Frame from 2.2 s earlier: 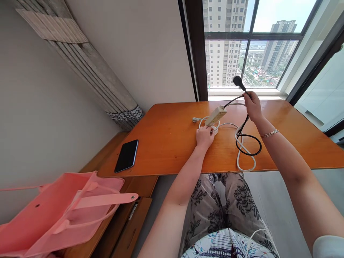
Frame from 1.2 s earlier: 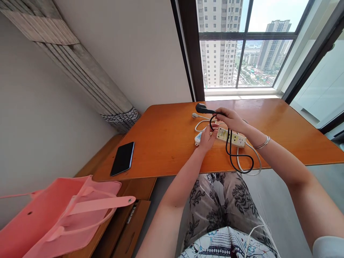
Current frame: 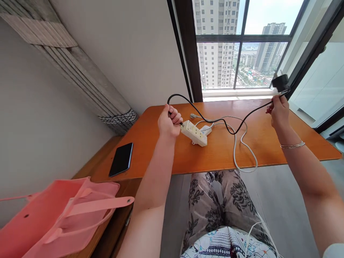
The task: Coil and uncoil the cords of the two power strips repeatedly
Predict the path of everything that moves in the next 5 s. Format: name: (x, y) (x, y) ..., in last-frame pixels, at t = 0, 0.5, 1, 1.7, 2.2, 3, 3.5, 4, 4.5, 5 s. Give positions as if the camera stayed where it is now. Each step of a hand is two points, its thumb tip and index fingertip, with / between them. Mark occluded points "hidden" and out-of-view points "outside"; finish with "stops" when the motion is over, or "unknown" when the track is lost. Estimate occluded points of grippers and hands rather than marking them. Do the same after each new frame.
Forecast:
cream power strip with black cord: (194, 133) (169, 133) (192, 141) (207, 153) (204, 157) (215, 148) (217, 149) (203, 156) (210, 172) (212, 165)
left hand: (169, 97)/(170, 113) (140, 101)/(142, 109) (181, 101)/(179, 117) (213, 128)/(211, 136) (191, 105)/(194, 120) (217, 123)/(218, 130) (227, 130)/(226, 137) (205, 120)/(207, 132) (210, 128)/(208, 141) (198, 122)/(201, 134)
right hand: (273, 94)/(273, 101) (293, 104)/(295, 117) (245, 116)/(245, 115) (236, 107)/(237, 110) (228, 133)/(226, 134) (221, 142)/(224, 143) (219, 140)/(227, 131) (237, 128)/(233, 130) (230, 123)/(222, 126) (225, 150)/(220, 138)

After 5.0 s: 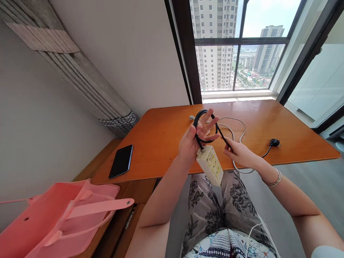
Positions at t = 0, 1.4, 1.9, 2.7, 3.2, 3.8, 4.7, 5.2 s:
cream power strip with black cord: (210, 166) (203, 182) (206, 182) (210, 190) (207, 181) (211, 170) (209, 156) (220, 149)
left hand: (195, 123)/(199, 135) (215, 147)/(218, 153) (179, 119)/(185, 138) (207, 129)/(205, 145) (208, 138)/(207, 149) (194, 122)/(196, 139) (182, 118)/(190, 133) (185, 121)/(186, 138)
right hand: (224, 151)/(219, 139) (219, 145)/(218, 126) (221, 147)/(218, 148) (230, 130)/(227, 132) (229, 134)/(224, 143) (217, 156)/(220, 164) (213, 171)/(212, 149) (233, 154)/(237, 145)

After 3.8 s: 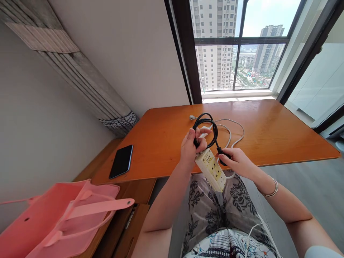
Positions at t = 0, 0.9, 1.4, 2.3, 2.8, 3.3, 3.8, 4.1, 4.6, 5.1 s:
cream power strip with black cord: (211, 170) (210, 156) (219, 149) (231, 140) (232, 141) (234, 141) (227, 149) (219, 140) (215, 135) (222, 132)
left hand: (194, 122)/(196, 139) (182, 118)/(190, 133) (185, 121)/(186, 138) (197, 132)/(200, 143) (207, 130)/(209, 141) (205, 137)/(204, 145) (229, 153)/(227, 149) (222, 141)/(219, 141) (217, 134)/(213, 139) (223, 131)/(223, 136)
right hand: (218, 156)/(221, 164) (214, 171)/(213, 149) (233, 154)/(238, 144) (236, 130)/(229, 134) (230, 133)/(229, 135) (237, 127)/(226, 134) (218, 141)/(221, 142) (227, 142)/(229, 136) (230, 142)/(221, 141) (230, 136)/(231, 132)

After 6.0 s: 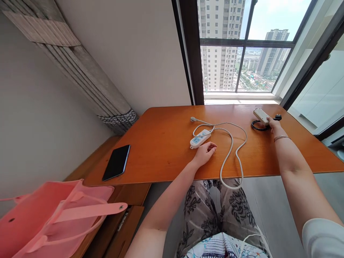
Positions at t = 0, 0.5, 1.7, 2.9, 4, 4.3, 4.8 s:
white power strip with blue sockets and white cord: (200, 139) (200, 139) (200, 139) (213, 154) (185, 134) (199, 147) (204, 149)
left hand: (215, 148)/(216, 148) (216, 150)/(217, 150) (215, 149)/(216, 147) (213, 126)/(216, 130) (161, 121)/(165, 116) (181, 121)/(186, 119) (198, 121)/(201, 122)

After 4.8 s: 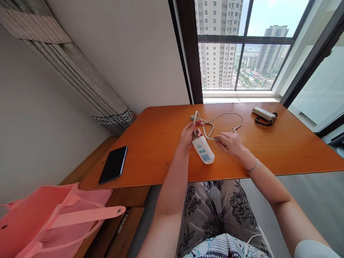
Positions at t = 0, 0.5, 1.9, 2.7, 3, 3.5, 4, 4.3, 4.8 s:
white power strip with blue sockets and white cord: (203, 150) (212, 162) (207, 167) (199, 155) (200, 150) (201, 152) (205, 155) (205, 164) (206, 168)
left hand: (197, 121)/(200, 122) (214, 131)/(217, 134) (209, 128)/(217, 133) (181, 122)/(186, 130) (177, 121)/(183, 128) (181, 121)/(186, 129) (192, 122)/(197, 130) (206, 128)/(213, 126) (209, 131)/(218, 129)
right hand: (215, 140)/(213, 140) (215, 131)/(212, 129) (224, 124)/(222, 129) (218, 138)/(217, 138) (218, 135)/(215, 133) (218, 140)/(213, 138) (212, 140)/(210, 141) (211, 146)/(207, 131) (216, 144)/(210, 137)

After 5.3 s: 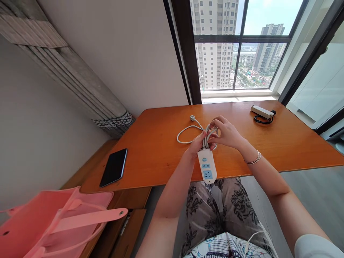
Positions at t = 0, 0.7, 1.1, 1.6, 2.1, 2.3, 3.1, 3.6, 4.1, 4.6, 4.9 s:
white power strip with blue sockets and white cord: (207, 166) (201, 173) (201, 169) (199, 161) (192, 155) (190, 155) (199, 154) (202, 154) (206, 150) (210, 163) (205, 185)
left hand: (208, 129)/(216, 133) (212, 142)/(213, 145) (199, 127)/(199, 137) (183, 123)/(188, 131) (170, 124)/(177, 129) (168, 124)/(175, 129) (180, 121)/(184, 129) (184, 122)/(187, 129) (194, 126)/(193, 126) (202, 127)/(205, 129) (211, 144)/(217, 154)
right hand: (209, 139)/(207, 129) (218, 133)/(216, 133) (220, 122)/(213, 132) (216, 128)/(214, 132) (223, 127)/(224, 129) (228, 120)/(228, 117) (223, 132)/(221, 131) (227, 128)/(225, 128) (214, 145)/(210, 145) (208, 141)/(206, 136) (209, 146)/(211, 138)

